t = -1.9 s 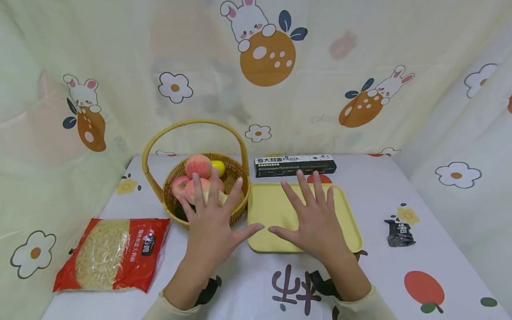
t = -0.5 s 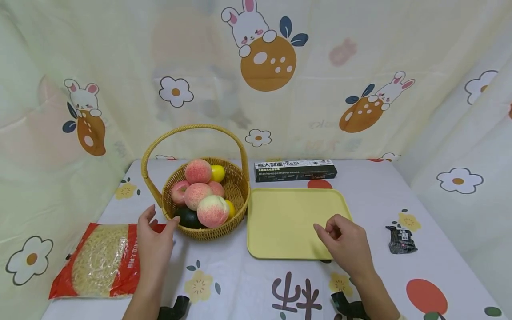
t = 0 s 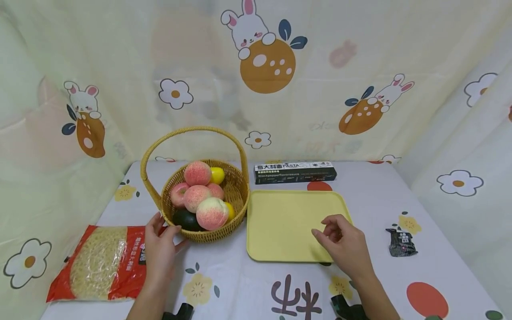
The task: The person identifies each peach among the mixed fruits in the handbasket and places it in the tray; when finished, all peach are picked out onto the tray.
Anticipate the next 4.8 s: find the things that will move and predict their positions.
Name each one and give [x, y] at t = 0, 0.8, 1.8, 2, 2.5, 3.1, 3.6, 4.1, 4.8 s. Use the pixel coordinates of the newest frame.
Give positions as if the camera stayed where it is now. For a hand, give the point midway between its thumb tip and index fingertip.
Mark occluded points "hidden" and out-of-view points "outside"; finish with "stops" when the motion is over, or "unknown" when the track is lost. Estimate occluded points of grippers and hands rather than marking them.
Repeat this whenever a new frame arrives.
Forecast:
pink and cream peach: [212, 213] [212, 213] [212, 213] [212, 213] [211, 214] [211, 214] [212, 213] [218, 212] [268, 200]
right hand: [324, 226] [303, 206] [238, 203] [229, 206] [212, 216] [210, 219] [214, 216] [220, 212] [268, 202]

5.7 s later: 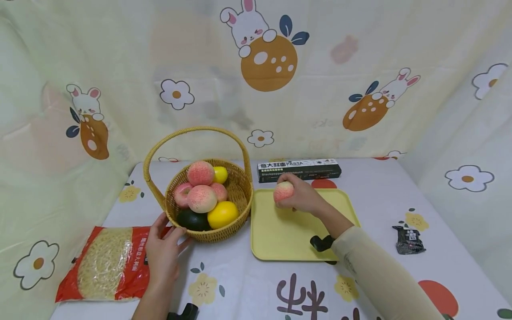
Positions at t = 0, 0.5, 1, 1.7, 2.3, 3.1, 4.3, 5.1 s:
pink and cream peach: [285, 193] [268, 192] stops
right hand: [284, 193] [270, 191] [268, 192] [272, 190] [295, 182] [325, 203] [248, 208] [219, 194]

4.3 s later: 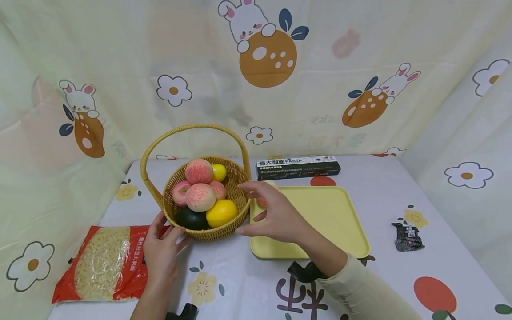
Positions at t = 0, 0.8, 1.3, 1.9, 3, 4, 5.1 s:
pink and cream peach: [201, 197] [201, 197] [201, 197] [199, 198] [198, 199] [193, 201] [219, 193]
right hand: [247, 206] [218, 193] [208, 192] [198, 199] [200, 201] [195, 204] [224, 197]

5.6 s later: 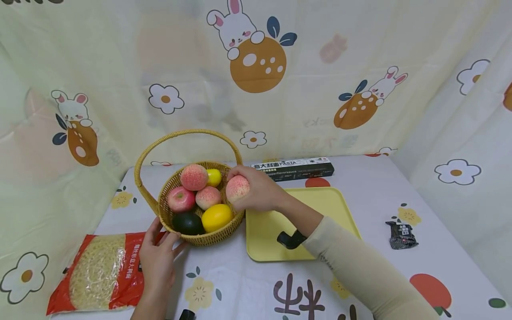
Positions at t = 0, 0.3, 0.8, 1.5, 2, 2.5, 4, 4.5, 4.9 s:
pink and cream peach: [238, 189] [251, 184] [270, 177] [290, 179] [291, 185] [288, 190] [295, 197] stops
right hand: [240, 193] [252, 187] [271, 179] [292, 180] [292, 185] [289, 188] [297, 192] [305, 186] [308, 185]

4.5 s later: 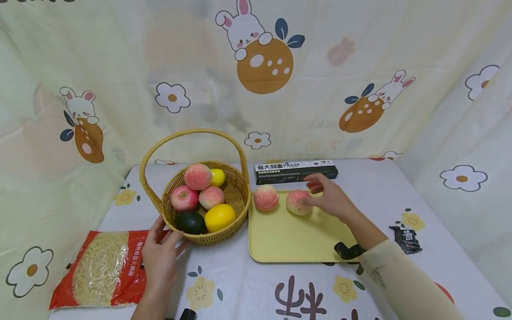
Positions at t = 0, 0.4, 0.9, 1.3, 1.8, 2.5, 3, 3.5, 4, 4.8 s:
right hand: [309, 189] [312, 187] [295, 183] [274, 184] [247, 187] [224, 179] [213, 177] [204, 173] [199, 174] [198, 180]

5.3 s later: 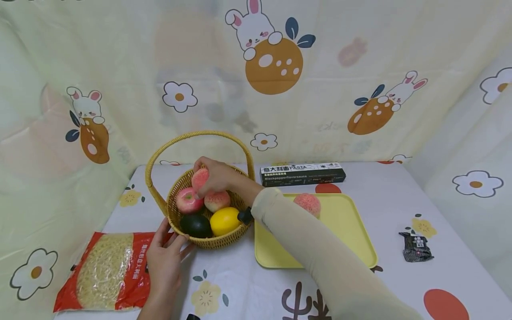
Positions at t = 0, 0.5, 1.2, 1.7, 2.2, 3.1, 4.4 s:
rosy pink peach: [202, 180] [206, 181] [207, 183] [216, 186] [229, 189] [273, 190] [314, 202]
right hand: [207, 184] [211, 184] [210, 187] [219, 190] [232, 193] [272, 194] [312, 202]

